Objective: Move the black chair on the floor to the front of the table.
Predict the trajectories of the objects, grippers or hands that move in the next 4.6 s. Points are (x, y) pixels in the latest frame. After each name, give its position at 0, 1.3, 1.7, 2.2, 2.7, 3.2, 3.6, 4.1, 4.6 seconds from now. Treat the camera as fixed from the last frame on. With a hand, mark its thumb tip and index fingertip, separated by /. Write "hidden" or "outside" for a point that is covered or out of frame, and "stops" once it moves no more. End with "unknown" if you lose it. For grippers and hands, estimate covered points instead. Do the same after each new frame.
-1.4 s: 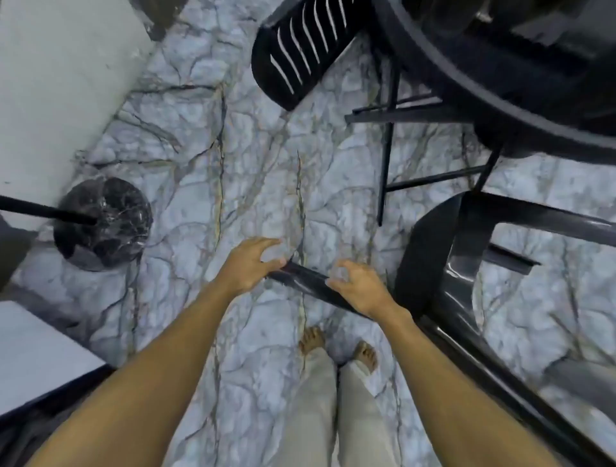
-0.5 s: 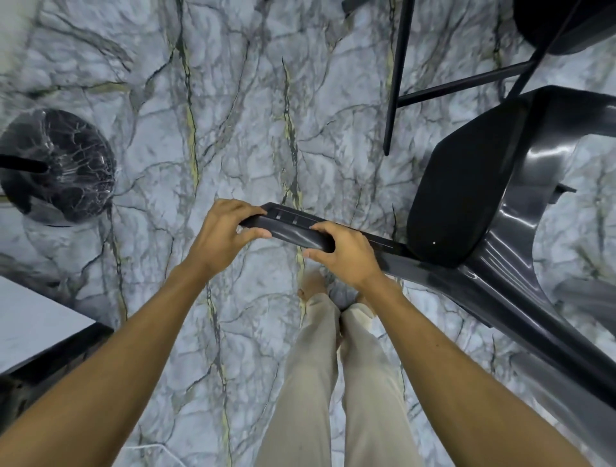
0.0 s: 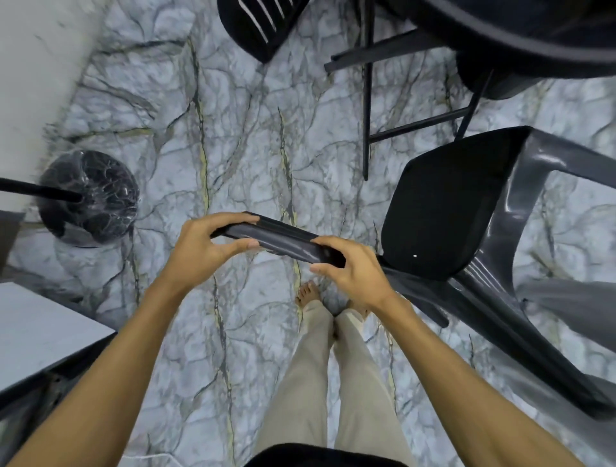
black plastic chair: (448, 255) outside outside outside outside outside outside outside hidden
left hand: (258, 244)/(258, 221) outside outside outside outside outside outside outside unknown
right hand: (310, 268)/(312, 244) outside outside unknown

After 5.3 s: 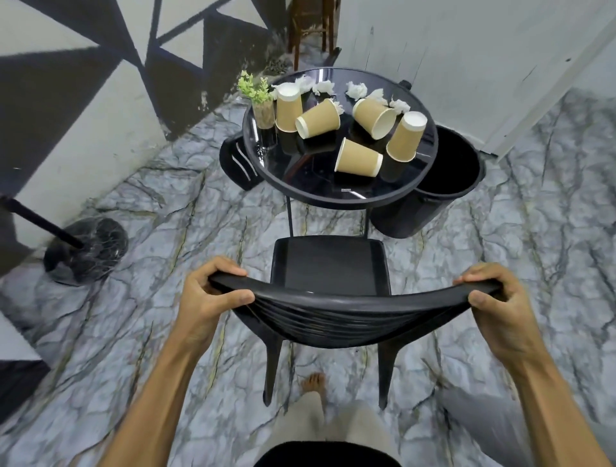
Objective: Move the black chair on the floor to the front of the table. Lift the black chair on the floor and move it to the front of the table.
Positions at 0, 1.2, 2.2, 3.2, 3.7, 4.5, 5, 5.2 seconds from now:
black plastic chair: (330, 287) (409, 256) (423, 305) (354, 311) stops
left hand: (253, 299)/(244, 280) (344, 273)/(319, 262) (364, 370)/(344, 340) (351, 370)/(348, 351) (255, 369)/(247, 328) (119, 274)/(114, 256) (96, 199)/(95, 189) (91, 170)/(94, 164)
right hand: (462, 294)/(471, 283) (503, 248)/(514, 233) (550, 329)/(512, 311) (488, 367)/(457, 341) (322, 346)/(307, 314) (180, 251)/(182, 230) (157, 186)/(167, 176) (148, 160)/(160, 152)

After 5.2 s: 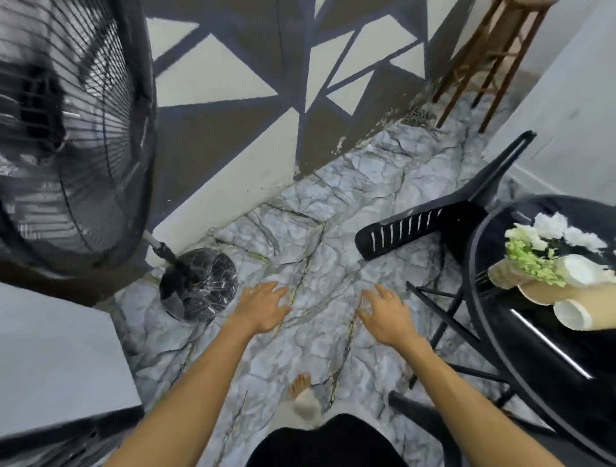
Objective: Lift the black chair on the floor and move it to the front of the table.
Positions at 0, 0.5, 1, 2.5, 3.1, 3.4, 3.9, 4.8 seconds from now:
black plastic chair: (452, 214) (452, 214) (452, 214) (452, 214) (469, 210) (466, 211) (475, 189) (508, 135)
left hand: (291, 303)/(286, 283) (296, 211)/(293, 205) (314, 138)/(313, 142) (447, 150)/(449, 163) (415, 205)/(420, 217) (410, 207)/(412, 219) (415, 181)/(412, 197) (470, 106)/(472, 114)
right hand: (358, 308)/(364, 290) (349, 220)/(355, 216) (360, 153)/(364, 159) (417, 164)/(415, 175) (394, 210)/(390, 223) (390, 214)/(391, 223) (404, 186)/(406, 194) (441, 111)/(444, 121)

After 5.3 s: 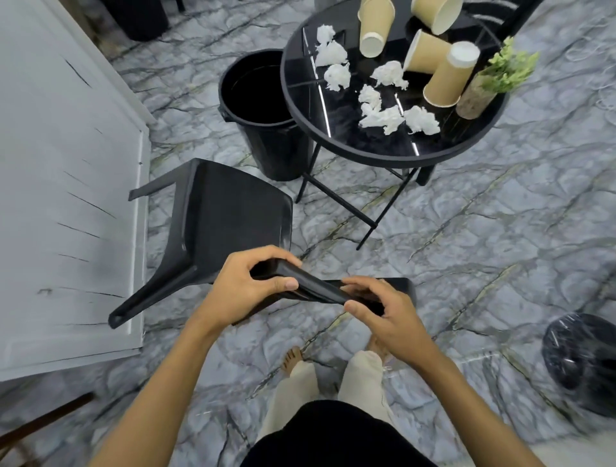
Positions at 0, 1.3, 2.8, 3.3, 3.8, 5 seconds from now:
black plastic chair: (231, 246) (168, 278) (121, 275) (152, 262) (227, 222) (264, 195)
left hand: (300, 281)/(299, 265) (62, 332)/(44, 305) outside outside (34, 164)/(59, 152) (119, 91)/(136, 90)
right hand: (345, 302)/(340, 282) (207, 312)/(196, 289) (106, 254)/(137, 234) (155, 247)/(187, 226) (226, 243)/(264, 233) (271, 208)/(274, 199)

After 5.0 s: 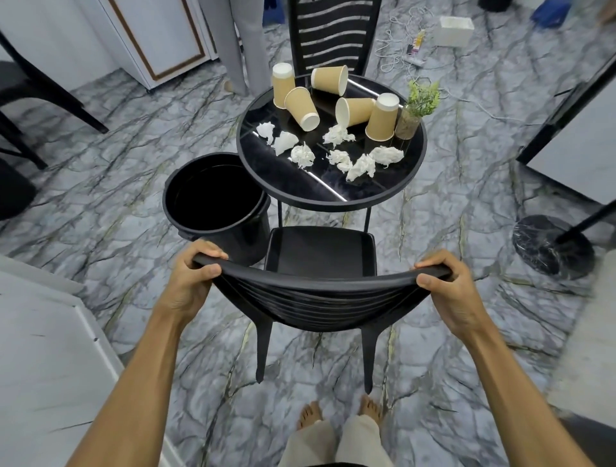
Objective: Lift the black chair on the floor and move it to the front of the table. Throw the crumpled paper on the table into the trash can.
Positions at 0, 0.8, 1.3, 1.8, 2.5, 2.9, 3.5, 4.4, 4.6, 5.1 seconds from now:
black plastic chair: (320, 279) (319, 314) (319, 317) (319, 312) (314, 322) stops
bunch of crumpled white paper: (338, 156) (338, 156) (338, 156) (338, 156) (338, 156) (338, 156) (338, 156) (338, 156) (306, 163) (339, 162)
left hand: (221, 268)/(215, 258) (216, 362)/(211, 337) (216, 381)/(221, 350) (223, 372)/(227, 349) (164, 322)/(175, 293) (131, 277)/(145, 255) (183, 206)/(194, 191) (262, 134)/(272, 117) (270, 142)/(280, 129) (291, 141)/(300, 124)
right hand: (414, 279)/(422, 270) (420, 379)/(419, 349) (427, 403)/(417, 367) (420, 389)/(408, 371) (272, 322)/(275, 292) (220, 272)/(235, 249) (249, 207)/(260, 195) (288, 148)/(305, 140) (290, 156)/(304, 146) (341, 152)/(354, 148)

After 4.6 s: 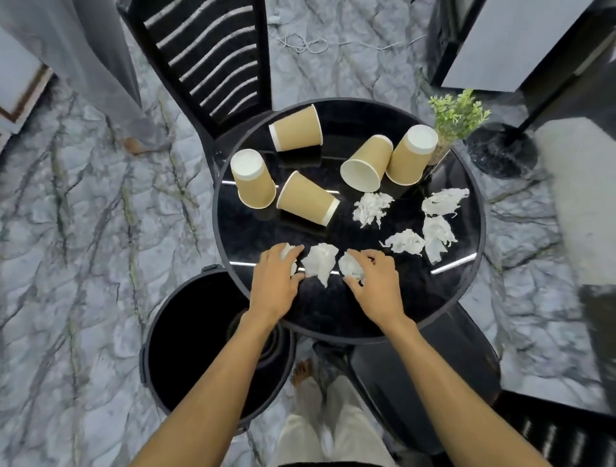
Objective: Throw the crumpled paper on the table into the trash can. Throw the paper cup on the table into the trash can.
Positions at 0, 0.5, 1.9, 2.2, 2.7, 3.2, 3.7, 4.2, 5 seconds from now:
bunch of crumpled white paper: (351, 260) (400, 244) (386, 218) (382, 236) (348, 269) (219, 317) (238, 339) (245, 346) (245, 346)
left hand: (302, 273)/(299, 246) (348, 266)/(336, 232) (391, 223)/(384, 198) (400, 229)/(404, 209) (371, 263)/(367, 246) (181, 346)/(173, 331) (199, 364)/(179, 358) (179, 375)/(166, 361) (262, 270)/(251, 238)
right hand: (347, 277)/(350, 251) (422, 241)/(430, 225) (415, 206)/(427, 196) (401, 230)/(409, 210) (368, 264)/(369, 243) (182, 349)/(172, 328) (206, 364)/(208, 328) (189, 366)/(185, 343) (298, 267)/(295, 244)

